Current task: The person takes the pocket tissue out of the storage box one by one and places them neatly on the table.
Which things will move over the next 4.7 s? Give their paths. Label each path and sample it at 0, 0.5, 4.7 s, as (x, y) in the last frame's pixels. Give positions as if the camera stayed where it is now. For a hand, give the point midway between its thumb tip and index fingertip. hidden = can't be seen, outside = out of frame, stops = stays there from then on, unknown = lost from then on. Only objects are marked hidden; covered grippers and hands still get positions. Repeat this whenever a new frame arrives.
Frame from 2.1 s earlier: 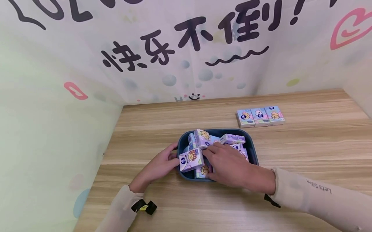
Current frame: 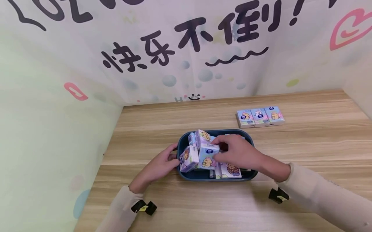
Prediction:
light blue pocket tissue pack: (208, 157) (221, 136) hidden
right hand: (211, 153) (225, 132) unknown

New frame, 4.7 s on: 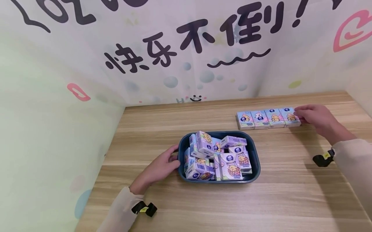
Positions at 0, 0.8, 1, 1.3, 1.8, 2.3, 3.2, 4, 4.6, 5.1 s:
light blue pocket tissue pack: (216, 145) (216, 145) (216, 145) (216, 145) (216, 145) (216, 146) (216, 148) (216, 148) (218, 145) (225, 131)

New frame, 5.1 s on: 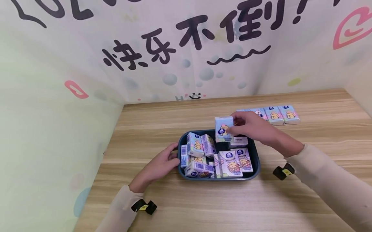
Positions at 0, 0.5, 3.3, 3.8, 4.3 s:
light blue pocket tissue pack: (224, 129) (244, 120) (302, 113) stops
right hand: (226, 130) (246, 118) (306, 110) unknown

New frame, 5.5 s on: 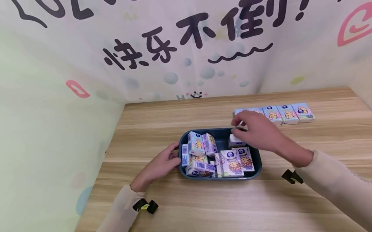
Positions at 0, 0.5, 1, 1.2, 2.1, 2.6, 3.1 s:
light blue pocket tissue pack: (196, 143) (196, 143) (191, 145) (191, 145) (192, 141) (200, 138) (231, 125)
right hand: (231, 129) (202, 144) (194, 147) (192, 147) (193, 142) (202, 136) (233, 120)

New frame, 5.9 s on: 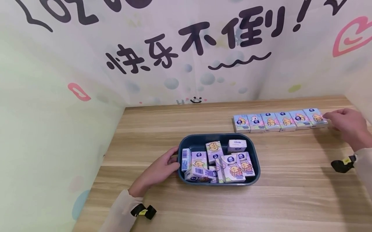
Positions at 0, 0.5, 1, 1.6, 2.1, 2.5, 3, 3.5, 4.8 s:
light blue pocket tissue pack: (186, 159) (186, 159) (186, 159) (186, 159) (186, 159) (186, 159) (185, 160) (186, 161) (199, 139)
right hand: (326, 117) (292, 112) (240, 130) (204, 147) (190, 151) (188, 154) (186, 158) (187, 155) (201, 135)

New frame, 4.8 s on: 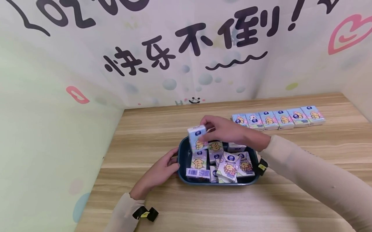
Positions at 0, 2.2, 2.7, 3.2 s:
light blue pocket tissue pack: (198, 139) hidden hidden (328, 114)

